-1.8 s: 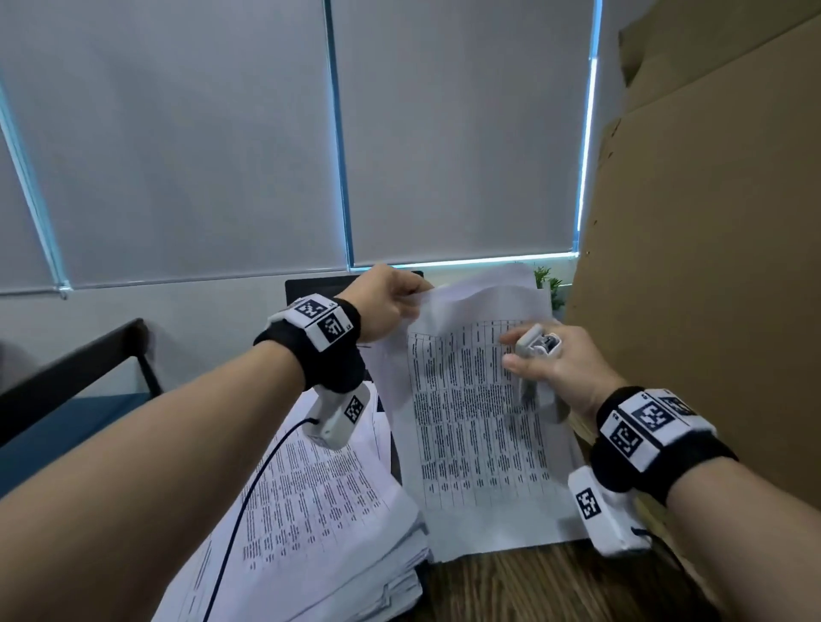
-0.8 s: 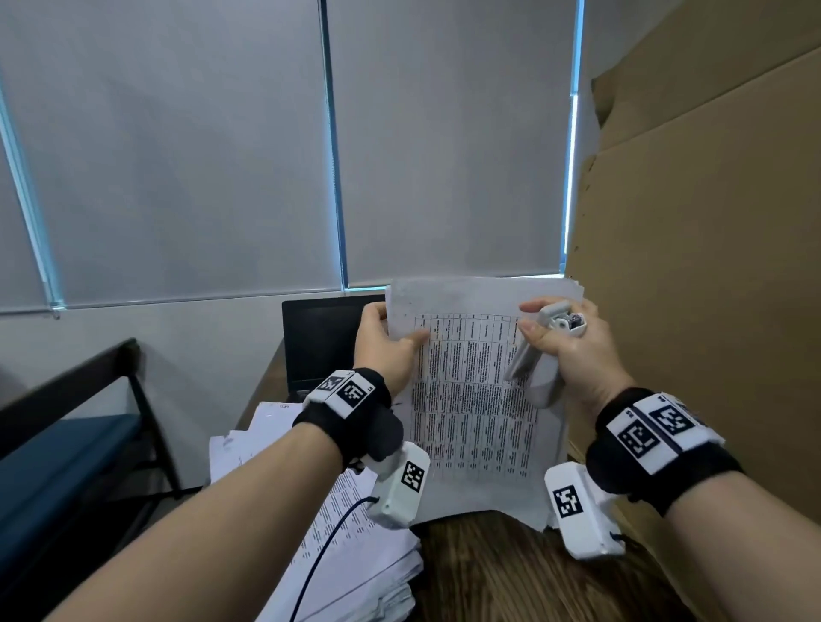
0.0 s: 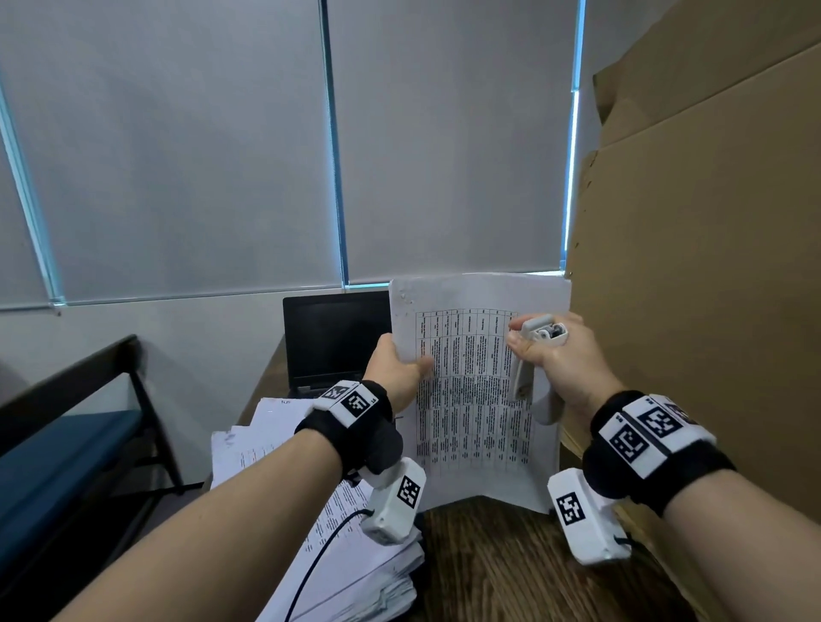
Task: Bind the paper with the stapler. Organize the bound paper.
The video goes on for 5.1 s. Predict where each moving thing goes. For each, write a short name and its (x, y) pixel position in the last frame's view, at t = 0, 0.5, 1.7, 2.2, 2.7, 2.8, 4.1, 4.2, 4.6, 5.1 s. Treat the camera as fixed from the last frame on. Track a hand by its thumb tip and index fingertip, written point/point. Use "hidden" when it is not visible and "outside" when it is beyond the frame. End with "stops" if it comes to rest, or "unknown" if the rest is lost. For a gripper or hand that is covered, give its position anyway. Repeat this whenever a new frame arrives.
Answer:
white stapler: (536, 362) (543, 266) (481, 252) (482, 445) (448, 439) stops
thin set of printed sheets: (475, 391) (475, 392) (456, 387) (384, 497) (383, 508) (380, 508) (347, 529) (350, 526) (350, 519) hidden
thick stack of printed papers: (346, 562) (346, 562) (346, 562) (346, 562) (346, 562) (346, 562) (346, 562) (346, 562) (221, 523) (296, 502)
left hand: (432, 356)/(415, 340) (421, 348)/(420, 338) (383, 347)/(383, 345) (320, 442)/(310, 443) (311, 471)/(302, 469) (300, 475)/(299, 474) (273, 470)/(247, 469) (272, 457)/(241, 458) (270, 440)/(255, 433) (264, 465)/(269, 439)
right hand: (508, 332)/(510, 327) (500, 234)/(518, 244) (488, 175)/(500, 195) (462, 414)/(489, 412) (445, 428)/(464, 418) (423, 429)/(442, 425) (369, 497)/(388, 481) (369, 495)/(384, 482) (385, 496)/(381, 490) (380, 488)/(381, 481)

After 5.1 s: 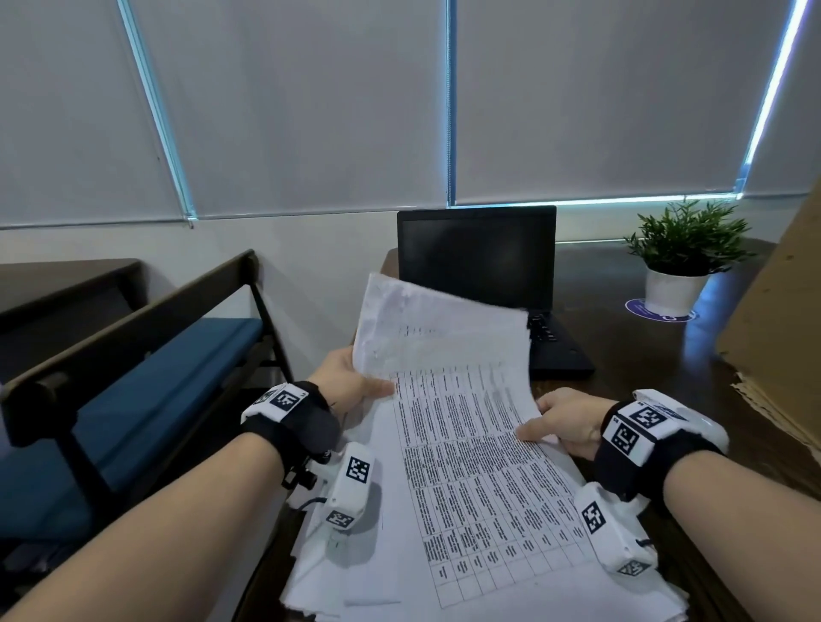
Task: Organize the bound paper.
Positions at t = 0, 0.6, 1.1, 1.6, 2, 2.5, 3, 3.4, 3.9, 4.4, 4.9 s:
thick stack of printed papers: (455, 462) (581, 242) (578, 344) (661, 333) (628, 372) (615, 465) (632, 490) (627, 489) (668, 616) stops
bound set of printed sheets: hidden hidden hidden (430, 424) (430, 424) (430, 424) (430, 424) (430, 424) (430, 424) (449, 426) (447, 423)
left hand: (390, 396)/(394, 368) (437, 142)/(435, 167) (510, 330)/(469, 322) (555, 361)/(553, 322) (546, 378)/(529, 347) (549, 464)/(510, 453) (551, 483)/(534, 488) (512, 431)/(515, 423) (375, 446)/(339, 429) (410, 380)/(375, 372) (398, 352)/(387, 346)
right hand: (520, 441)/(518, 431) (595, 187)/(625, 181) (594, 367)/(623, 318) (691, 344)/(706, 311) (697, 360)/(710, 316) (688, 436)/(684, 406) (701, 467)/(675, 435) (675, 420)/(665, 390) (527, 464)/(520, 430) (515, 440)/(513, 433) (519, 430)/(512, 426)

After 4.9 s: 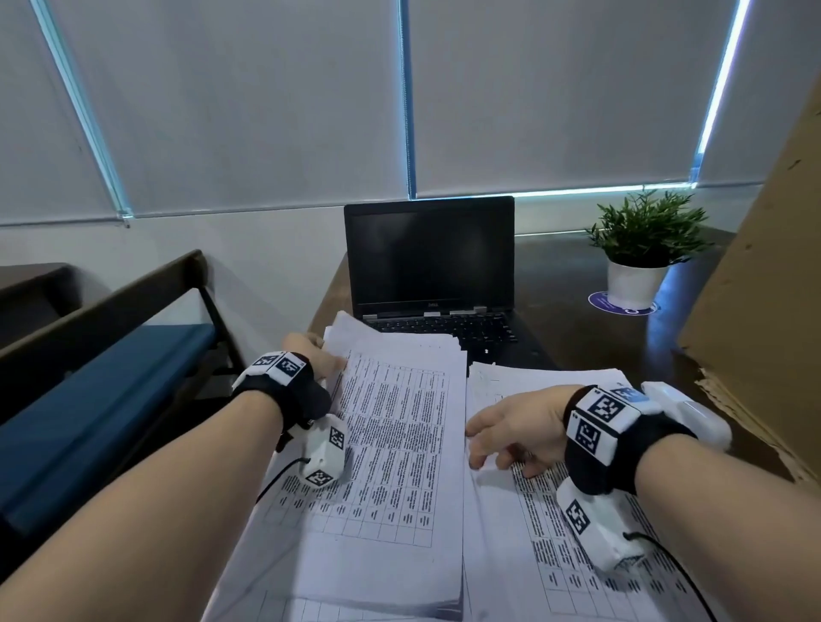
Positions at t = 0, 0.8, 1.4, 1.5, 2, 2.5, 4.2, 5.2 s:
thick stack of printed papers: (558, 513) (558, 513) (558, 513) (558, 513) (558, 513) (558, 513) (560, 520) (581, 528)
bound set of printed sheets: (385, 455) (531, 425) (588, 510) (587, 506) (577, 513) (577, 513) hidden hidden
small pile of printed papers: (263, 583) (263, 583) (263, 583) (263, 583) (263, 583) (370, 490) hidden hidden
left hand: (343, 364)/(330, 357) (425, 386)/(414, 399) (498, 467)/(475, 478) (490, 483)/(469, 494) (399, 474)/(391, 467) (328, 429)/(295, 415) (487, 442)/(454, 439) (526, 446)/(493, 446)
right hand: (474, 451)/(466, 445) (600, 397)/(589, 381) (645, 483)/(661, 452) (651, 500)/(660, 446) (587, 456)/(576, 433) (482, 447)/(487, 427) (678, 481)/(678, 447) (670, 506)/(690, 473)

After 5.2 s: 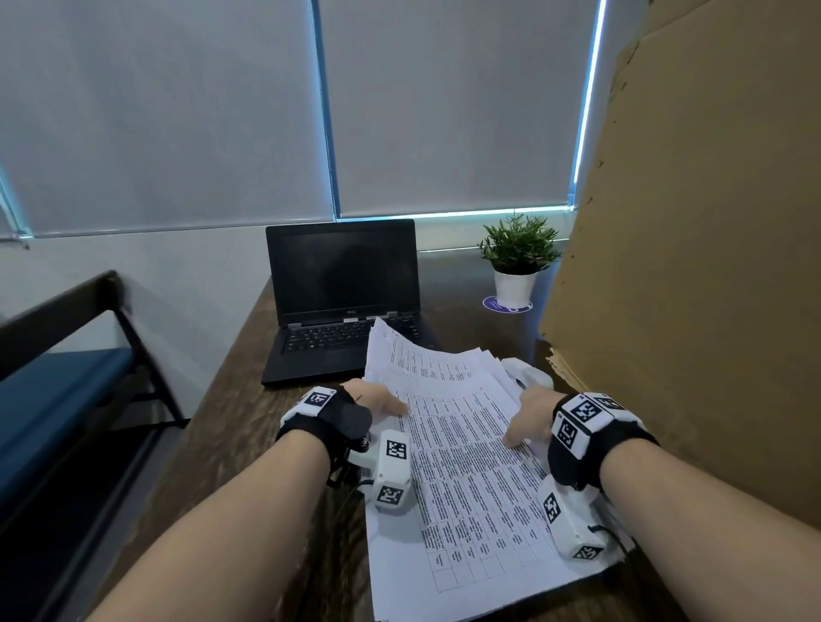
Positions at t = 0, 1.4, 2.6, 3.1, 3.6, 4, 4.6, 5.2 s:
thick stack of printed papers: (464, 475) (307, 395) (307, 386) (305, 389) (317, 385) (315, 388) (308, 388) (346, 371)
printed sheets with red heading: hidden hidden hidden (260, 277) (280, 286) hidden hidden hidden
left hand: (408, 406)/(387, 412) (261, 307)/(175, 254) (249, 307)/(211, 269) (247, 344)/(233, 336) (241, 337)/(233, 336) (259, 345)/(254, 327) (256, 327)/(228, 317) (291, 274)/(236, 301)
right hand: (504, 436)/(523, 415) (379, 294)/(416, 248) (379, 315)/(391, 281) (367, 308)/(388, 283) (387, 318)/(393, 284) (383, 319)/(390, 285) (367, 304)/(380, 290) (408, 288)/(410, 274)

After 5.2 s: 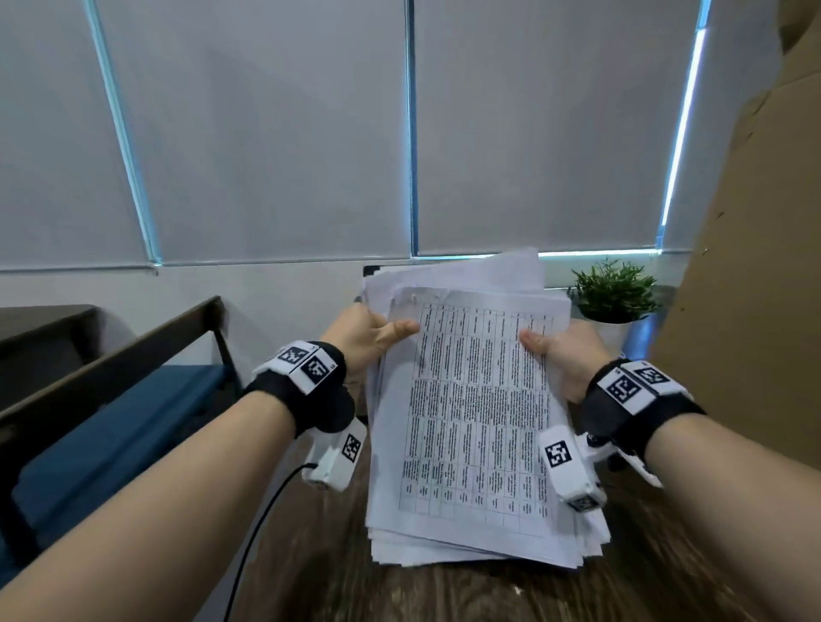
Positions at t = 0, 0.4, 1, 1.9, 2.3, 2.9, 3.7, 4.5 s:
thick stack of printed papers: (475, 417) (480, 441) (445, 417) (463, 458) (456, 459) (459, 458) (492, 523) (473, 452)
printed sheets with red heading: hidden hidden (384, 324) (384, 317) (337, 272) (334, 233) (431, 354) (473, 454)
left hand: (425, 320)/(374, 341) (404, 381)/(431, 387) (379, 331)/(387, 292) (333, 301)/(332, 285) (276, 225)/(284, 219) (234, 149)/(237, 140) (358, 260)/(335, 234) (433, 404)/(417, 400)
right hand: (520, 335)/(520, 322) (517, 391)/(520, 388) (466, 392)/(478, 346) (464, 358)/(459, 357) (451, 377)/(451, 372) (470, 337)/(458, 333) (495, 317)/(488, 311) (524, 439)/(535, 436)

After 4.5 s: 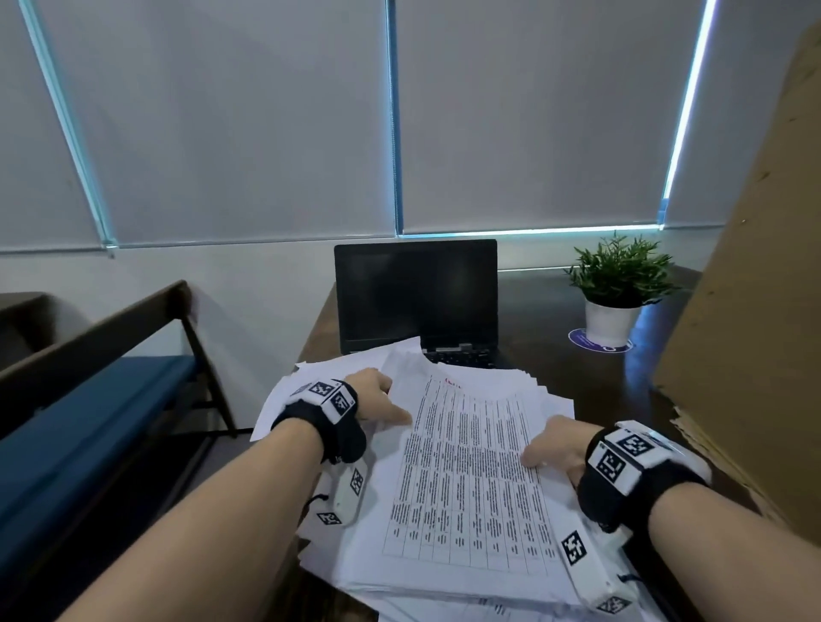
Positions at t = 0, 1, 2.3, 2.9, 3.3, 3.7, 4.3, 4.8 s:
thick stack of printed papers: (462, 487) (533, 467) (496, 496) (504, 452) (586, 589) outside hidden hidden
printed sheets with red heading: (462, 475) (483, 403) (486, 473) (479, 404) (484, 403) (462, 467) (463, 409) (462, 489)
left hand: (412, 415)/(394, 408) (420, 311)/(416, 275) (424, 425)/(398, 450) (388, 377)/(376, 329) (390, 357)/(299, 274) (378, 389)/(261, 312) (372, 300)/(256, 229) (409, 383)/(303, 301)
right hand: (523, 456)/(535, 449) (565, 382)/(554, 352) (532, 465)/(530, 427) (534, 373)/(528, 363) (541, 375)/(567, 325) (540, 391)/(595, 311) (539, 283)/(579, 195) (549, 396)/(595, 302)

